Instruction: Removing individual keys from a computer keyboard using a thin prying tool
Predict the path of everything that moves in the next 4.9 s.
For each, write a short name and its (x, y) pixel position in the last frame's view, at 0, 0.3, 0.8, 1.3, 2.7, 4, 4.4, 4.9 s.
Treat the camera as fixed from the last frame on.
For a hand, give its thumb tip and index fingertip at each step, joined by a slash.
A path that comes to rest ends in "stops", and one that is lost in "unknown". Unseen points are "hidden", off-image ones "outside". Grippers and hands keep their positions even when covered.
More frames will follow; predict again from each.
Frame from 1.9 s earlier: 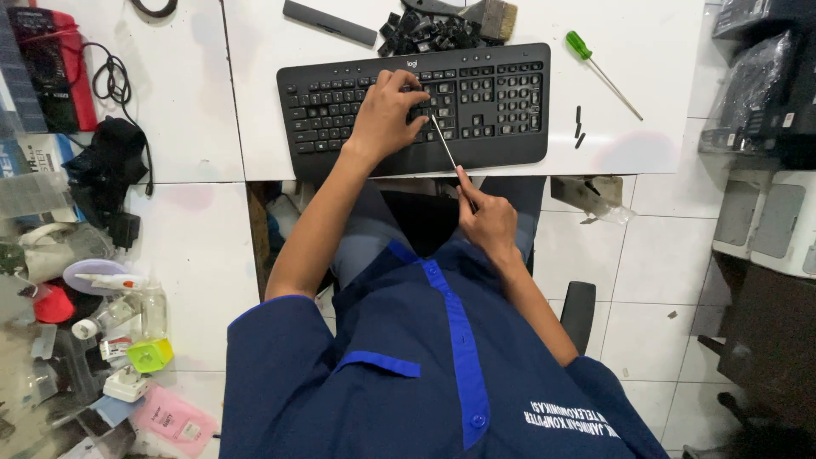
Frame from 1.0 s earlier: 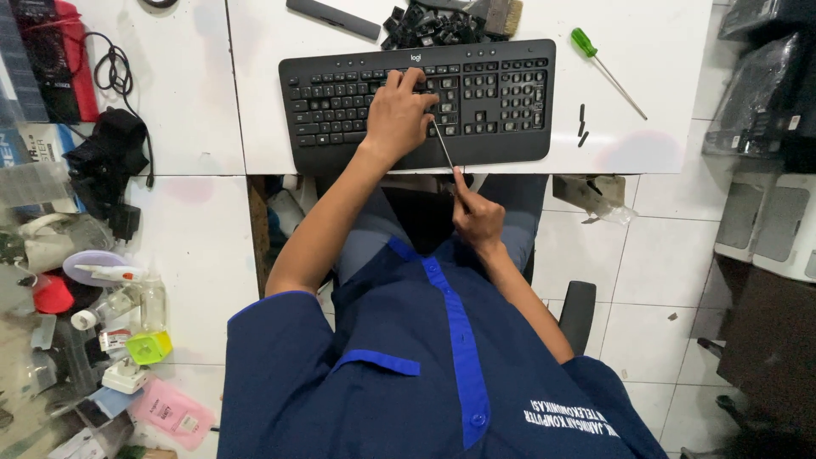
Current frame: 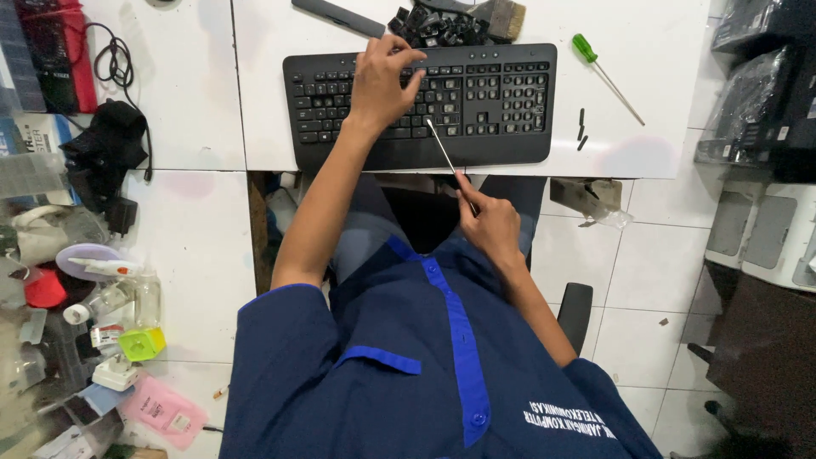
thin metal prying tool with dark handle: (450, 163) (454, 167) (454, 161) (459, 164) (455, 174) (452, 176) (466, 173) (465, 176)
left hand: (422, 71)/(422, 56) (429, 127)/(426, 110) (431, 131)/(424, 119) (428, 131)/(425, 114) (422, 105)/(423, 94) (416, 139)/(419, 128) (418, 131)/(418, 127) (423, 129)/(424, 126)
right hand: (461, 197)/(457, 172) (468, 202)/(461, 177) (467, 190)/(458, 170) (478, 194)/(467, 172) (477, 204)/(466, 182) (464, 202)/(459, 185) (478, 201)/(473, 183) (476, 206)/(472, 189)

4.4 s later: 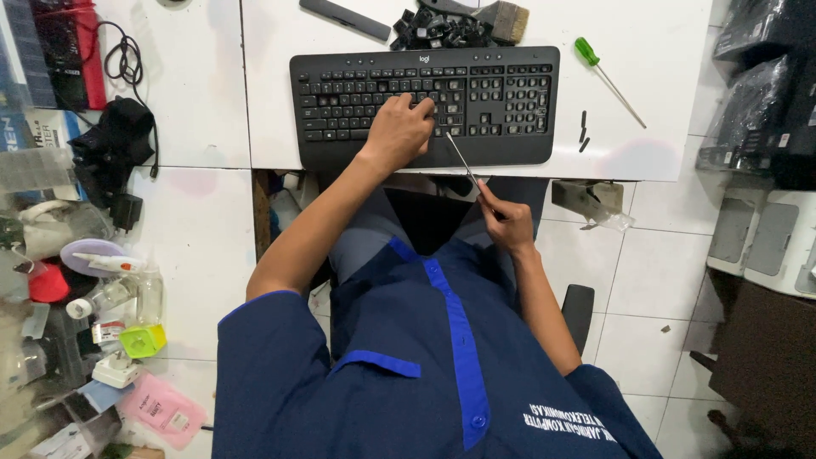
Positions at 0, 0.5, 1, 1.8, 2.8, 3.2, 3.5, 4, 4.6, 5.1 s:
thin metal prying tool with dark handle: (471, 172) (470, 175) (470, 174) (467, 175) (459, 180) (458, 175) (462, 168) (460, 168) stops
left hand: (424, 131)/(423, 127) (429, 129)/(430, 126) (425, 130)/(429, 127) (426, 127)/(431, 118) (257, 174)/(256, 165) (357, 139)/(357, 121) (417, 135)/(423, 116) (427, 128)/(428, 116) (425, 128)/(425, 116) (425, 124)/(421, 115)
right hand: (482, 200)/(478, 183) (481, 205)/(477, 188) (482, 204)/(479, 187) (479, 206)/(476, 188) (471, 209)/(467, 192) (473, 207)/(466, 186) (477, 199)/(469, 177) (474, 197)/(465, 174) (473, 196)/(464, 175) (466, 192)/(460, 176)

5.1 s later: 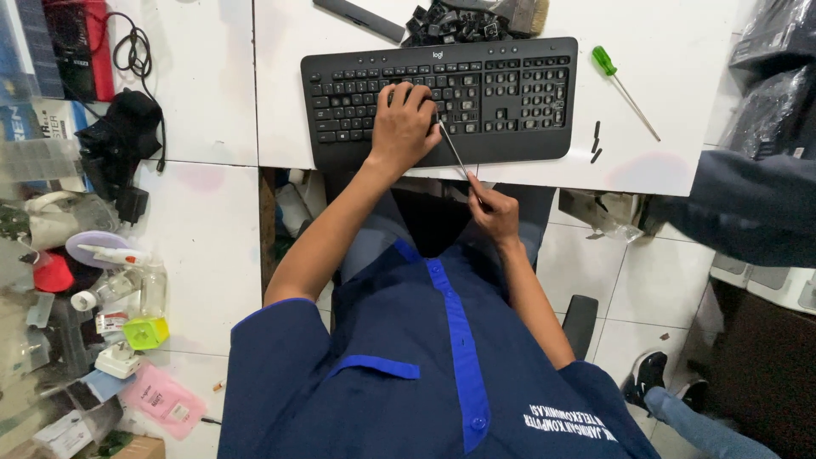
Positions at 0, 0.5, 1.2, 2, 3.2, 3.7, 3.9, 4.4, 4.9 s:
thin metal prying tool with dark handle: (462, 164) (478, 164) (478, 172) (472, 159) (457, 162) (462, 164) (471, 163) (473, 153) (475, 151)
black keycap: (435, 116) (457, 118) (471, 90) hidden hidden hidden hidden hidden hidden
black keycap: hidden hidden hidden hidden (443, 111) (437, 66) (432, 35) hidden hidden
left hand: (434, 120)/(430, 111) (459, 134)/(459, 104) (481, 90)/(484, 81) (428, 116)/(430, 100) (436, 110)/(445, 101) (443, 68)/(441, 56) (437, 39)/(433, 23) (449, 107)/(451, 89) (448, 108)/(451, 90)
right hand: (472, 190)/(467, 174) (486, 194)/(485, 175) (488, 203)/(485, 183) (483, 190)/(479, 168) (465, 194)/(462, 171) (468, 195)/(467, 176) (476, 195)/(475, 174) (481, 185)/(479, 162) (483, 181)/(480, 160)

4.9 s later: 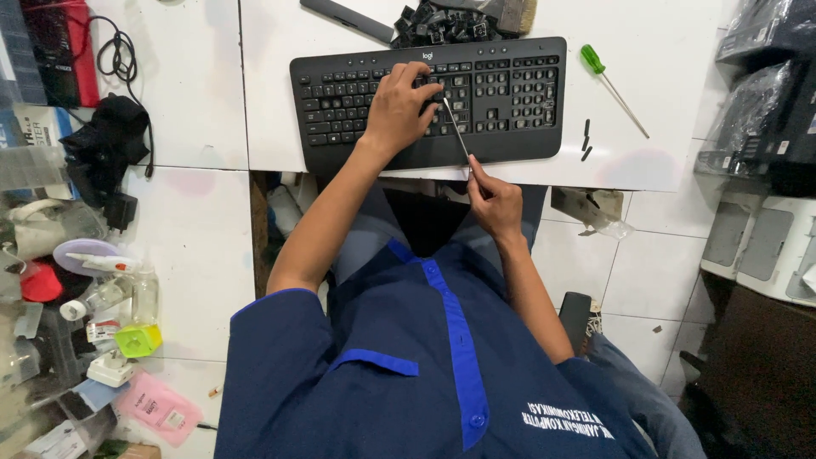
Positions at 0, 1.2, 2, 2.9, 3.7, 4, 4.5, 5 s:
thin metal prying tool with dark handle: (464, 148) (466, 145) (458, 152) (447, 151) (450, 154) (451, 157) (450, 163) (442, 158)
black keycap: hidden hidden hidden (424, 99) (427, 90) (433, 33) hidden hidden
left hand: (436, 105)/(438, 87) (436, 94)/(436, 89) (425, 56)/(425, 45) (426, 105)/(425, 90) (426, 88)/(424, 85) (434, 30)/(432, 25) (417, 110)/(419, 92) (420, 116)/(420, 100)
right hand: (473, 178)/(470, 156) (476, 174)/(472, 155) (468, 183)/(464, 160) (456, 180)/(451, 159) (455, 182)/(454, 163) (457, 187)/(456, 166) (461, 193)/(456, 171) (453, 187)/(449, 167)

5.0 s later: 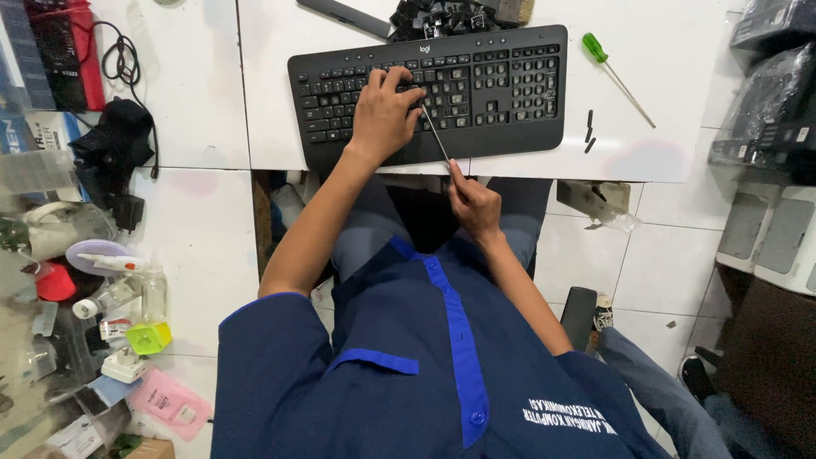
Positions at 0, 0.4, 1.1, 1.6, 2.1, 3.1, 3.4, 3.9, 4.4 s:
thin metal prying tool with dark handle: (444, 152) (451, 154) (447, 151) (442, 146) (444, 149) (454, 135) (451, 137) (448, 134) (445, 140)
black keycap: hidden hidden hidden hidden hidden (434, 78) (434, 79) (436, 71) (406, 29)
left hand: (420, 109)/(420, 93) (430, 98)/(429, 87) (413, 89)/(412, 73) (419, 103)/(416, 85) (422, 90)/(419, 86) (431, 84)/(434, 68) (435, 86)/(429, 76) (430, 73)/(425, 77) (410, 33)/(406, 16)
right hand: (455, 180)/(450, 161) (461, 184)/(458, 165) (460, 182)/(453, 160) (451, 175)/(446, 153) (452, 178)/(449, 159) (458, 166)/(457, 143) (456, 163)/(455, 144) (451, 163)/(452, 144) (454, 171)/(452, 150)

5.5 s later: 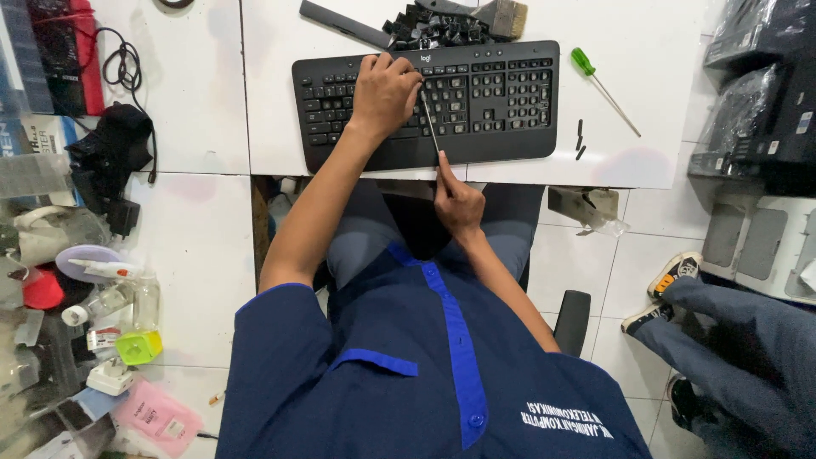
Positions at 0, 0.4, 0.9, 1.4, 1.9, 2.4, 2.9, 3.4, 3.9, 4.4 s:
black keycap: (421, 80) (397, 35) hidden hidden hidden hidden hidden hidden hidden hidden
left hand: (419, 83)/(418, 77) (400, 36)/(398, 31) (405, 83)/(404, 68) (410, 92)/(410, 79) (412, 89)/(410, 77) (410, 87)/(409, 78) (410, 90)/(411, 78) (408, 90)/(409, 79) (408, 92)/(409, 85) (393, 92)/(401, 93)
right hand: (440, 172)/(441, 152) (439, 173)/(436, 150) (438, 171)/(436, 149) (436, 170)/(435, 150) (434, 170)/(433, 149) (441, 179)/(438, 145) (450, 178)/(448, 152) (458, 170)/(455, 155) stops

